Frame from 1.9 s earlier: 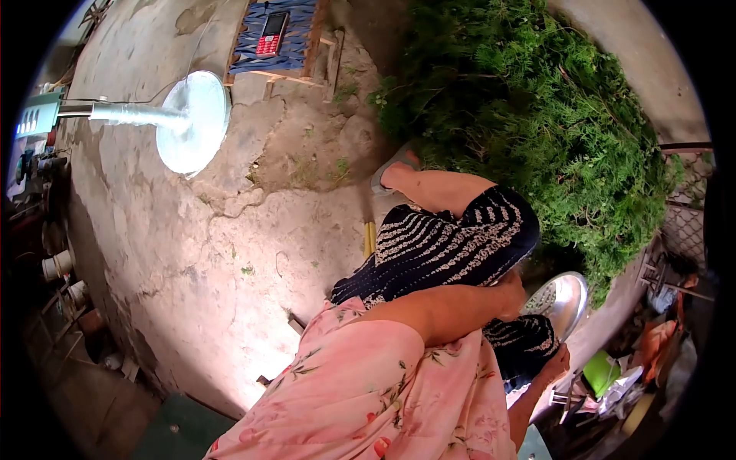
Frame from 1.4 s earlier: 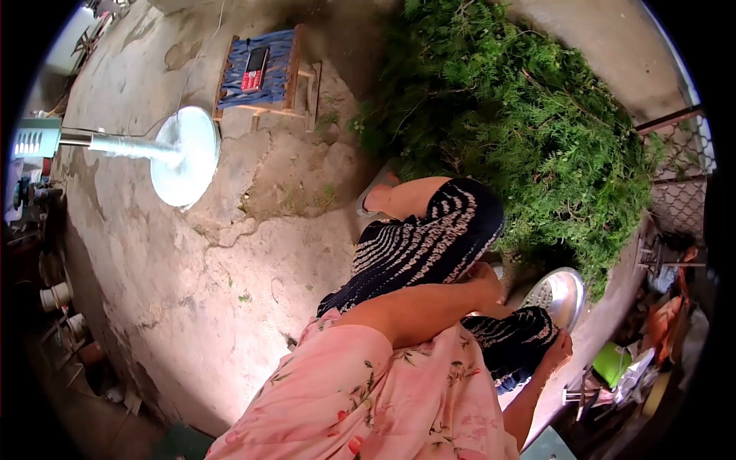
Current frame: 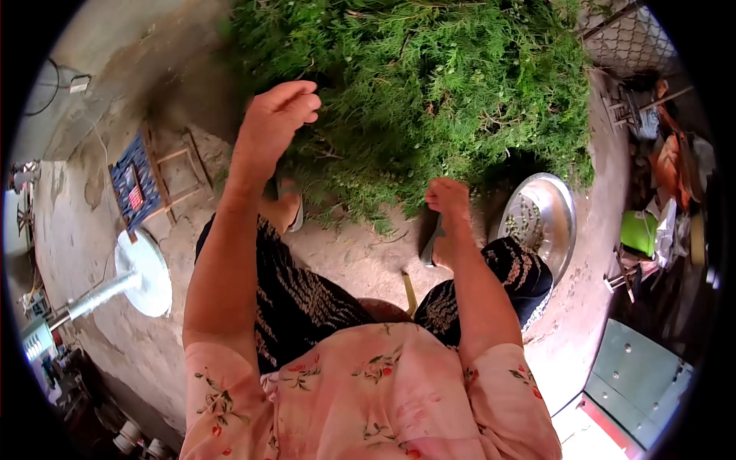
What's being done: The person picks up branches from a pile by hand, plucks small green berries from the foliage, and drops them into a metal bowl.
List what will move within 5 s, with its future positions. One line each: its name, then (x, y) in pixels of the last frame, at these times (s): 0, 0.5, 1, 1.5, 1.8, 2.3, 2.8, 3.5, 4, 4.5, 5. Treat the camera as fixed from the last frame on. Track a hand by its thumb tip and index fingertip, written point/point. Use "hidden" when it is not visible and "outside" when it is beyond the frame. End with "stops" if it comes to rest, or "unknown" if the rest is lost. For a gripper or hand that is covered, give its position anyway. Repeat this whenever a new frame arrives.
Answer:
green cypress branch: hidden hidden (363, 128) (386, 95) (433, 45) (384, 64) (439, 81) (450, 58) (404, 53) (403, 87) (400, 108)
handful of small green berries: hidden hidden hidden hidden hidden hidden hidden hidden hidden (433, 44) (399, 52)
left hand: (318, 101)/(320, 90) (307, 57)/(312, 58) (296, 52)/(303, 53) (291, 52)/(298, 52) (372, 59)/(370, 65) (385, 65)/(392, 56) (403, 125)/(409, 98) (443, 87)/(444, 69) (386, 44)/(407, 64) (388, 42)/(422, 62) (380, 69)/(389, 76)
right hand: (433, 181)/(430, 182) (371, 155)/(377, 144) (378, 134)/(390, 130) (437, 84)/(440, 81) (492, 58)/(481, 59) (433, 137)/(425, 118) (472, 73)/(481, 82) (453, 85)/(455, 79) (421, 97)/(409, 80) (428, 95)/(427, 69) (444, 85)/(436, 75)

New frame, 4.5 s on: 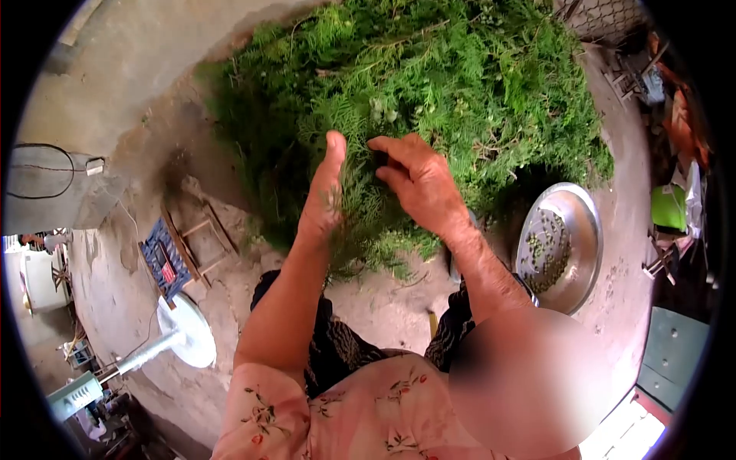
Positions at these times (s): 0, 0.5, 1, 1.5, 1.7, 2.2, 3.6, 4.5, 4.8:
green cypress branch: (360, 170) (365, 188) (366, 174) (365, 164) (367, 161) (374, 175) (364, 171) (371, 172) (371, 171)
handful of small green berries: (381, 113) (356, 125) (359, 125) (381, 142) hidden hidden (389, 159) (394, 170) (396, 173)
left hand: (330, 132)/(378, 133) (339, 151)/(354, 150) (355, 149)/(365, 146) (388, 162)/(384, 160) (390, 172)/(382, 166) (395, 179)/(389, 182) (396, 175)/(383, 185) (388, 175)/(384, 183) (397, 177)/(396, 179)
right hand: (386, 173)/(378, 145) (402, 156)/(391, 148) (432, 136)/(421, 130) (397, 161)/(396, 153) (396, 162)/(394, 159) (406, 170)/(397, 144) (408, 151)/(398, 164) (402, 152)/(395, 155) (401, 154)/(399, 157)

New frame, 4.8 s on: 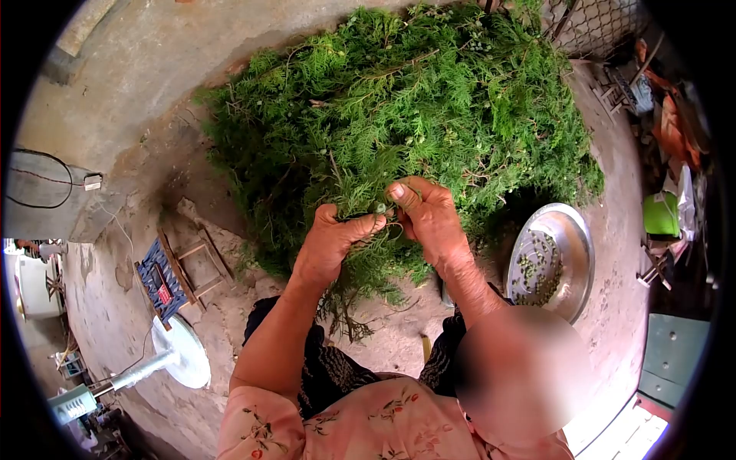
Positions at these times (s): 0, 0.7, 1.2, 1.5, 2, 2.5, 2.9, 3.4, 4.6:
green cypress branch: (361, 207) (363, 209) (367, 204) (341, 204) (340, 193) (371, 198) (399, 196) (406, 182) (400, 199)
handful of small green berries: (385, 209) (440, 207) (468, 206) hidden hidden hidden hidden hidden hidden
left hand: (386, 214)/(385, 215) (383, 219)/(377, 226) (358, 188)/(364, 185) (328, 181)/(329, 164) (347, 192)/(341, 161) (365, 196)/(359, 162) (354, 176)/(359, 173) (381, 204)/(383, 185) (386, 203)/(386, 198)
right hand: (390, 190)/(388, 193) (392, 205)/(385, 192) (479, 180)/(466, 183) (549, 254)/(557, 250) (558, 249)/(567, 251) (458, 209)/(468, 180) (414, 222)/(421, 222) (434, 212)/(437, 225) (415, 238)/(406, 251)

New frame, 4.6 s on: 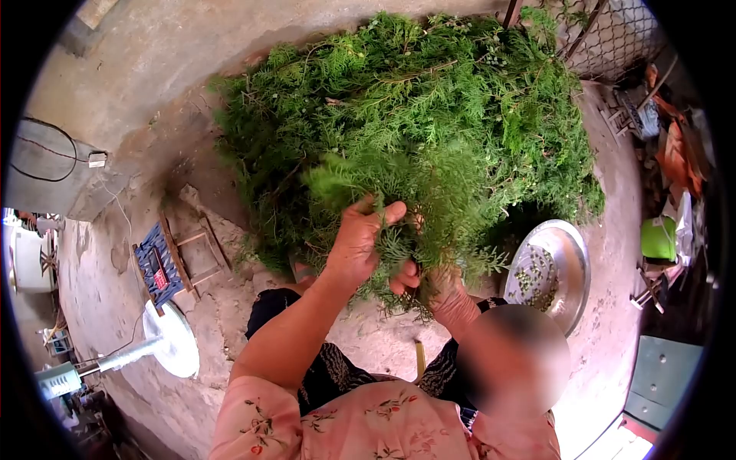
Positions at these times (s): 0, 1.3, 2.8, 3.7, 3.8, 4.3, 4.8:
green cypress branch: (414, 201) (386, 172) (404, 204) hidden hidden hidden hidden
left hand: (401, 203)/(400, 199) (393, 204)/(394, 204) (384, 208)/(393, 201) (353, 185)/(358, 179) (352, 188)/(357, 181) (367, 194)/(370, 188) (368, 199)/(365, 196)
right hand: (425, 241)/(416, 252) (418, 223)/(406, 214) (406, 231)/(405, 231) (545, 360)/(540, 367) (525, 323)/(522, 326) (483, 260)/(484, 259) (477, 256)/(482, 253)

